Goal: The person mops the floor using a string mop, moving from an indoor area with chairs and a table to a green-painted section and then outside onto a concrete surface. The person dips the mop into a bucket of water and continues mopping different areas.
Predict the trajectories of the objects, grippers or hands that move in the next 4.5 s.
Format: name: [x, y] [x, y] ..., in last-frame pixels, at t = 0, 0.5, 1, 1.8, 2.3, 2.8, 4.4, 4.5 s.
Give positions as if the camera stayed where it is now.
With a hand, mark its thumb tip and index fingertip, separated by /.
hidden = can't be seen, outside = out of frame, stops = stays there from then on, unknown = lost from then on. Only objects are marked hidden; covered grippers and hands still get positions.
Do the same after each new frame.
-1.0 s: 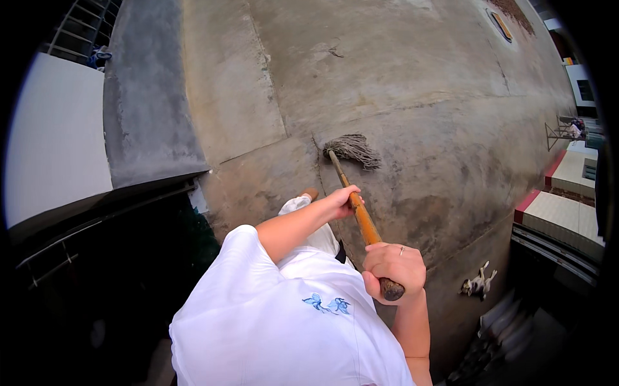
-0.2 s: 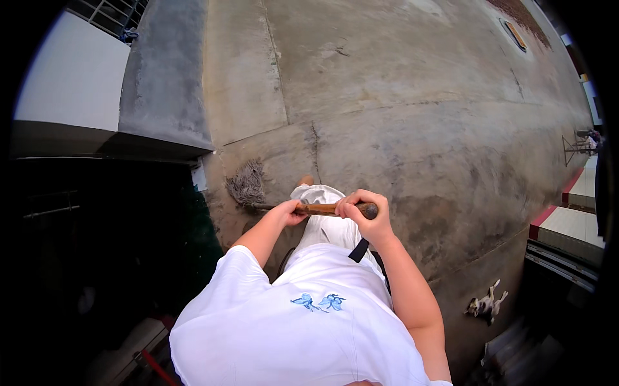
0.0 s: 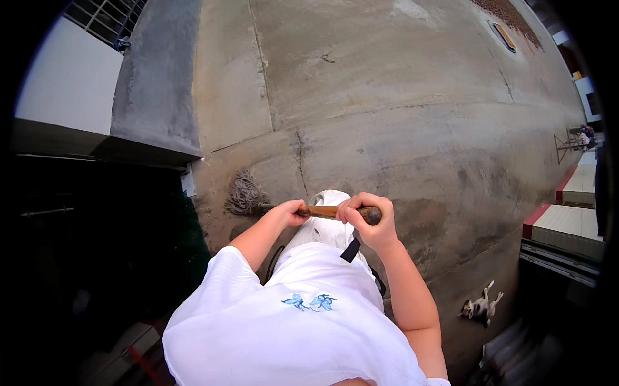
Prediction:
string mop with wooden handle: [285, 208] [422, 146] [465, 141] [368, 297] [343, 364] [375, 383] outside outside
left hand: [305, 206]/[305, 207] [415, 167]/[413, 167] [456, 159]/[454, 161] [370, 265]/[370, 269] [343, 331]/[347, 332] [362, 349]/[362, 349] outside/[286, 385] outside
right hand: [348, 210]/[350, 215] [455, 195]/[464, 198] [481, 202]/[490, 203] [428, 336]/[433, 336] [396, 379]/[395, 381] outside outside outside

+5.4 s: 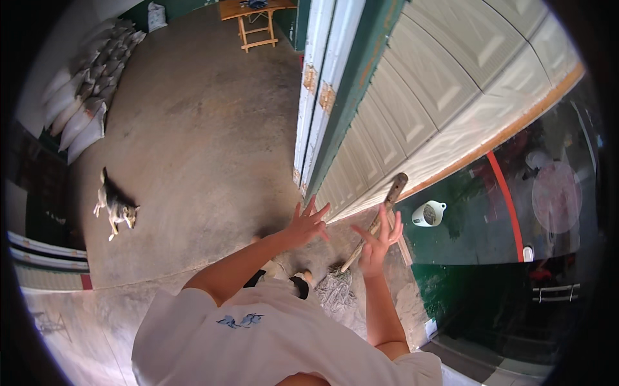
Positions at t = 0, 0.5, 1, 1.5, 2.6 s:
left hand: [323, 226]/[329, 220] [183, 182]/[166, 157] [186, 123]/[200, 114] [177, 74]/[164, 72] [192, 9]/[193, 8]
right hand: [365, 242]/[363, 219] [219, 183]/[200, 173] [234, 131]/[241, 105] [183, 35]/[187, 28] outside

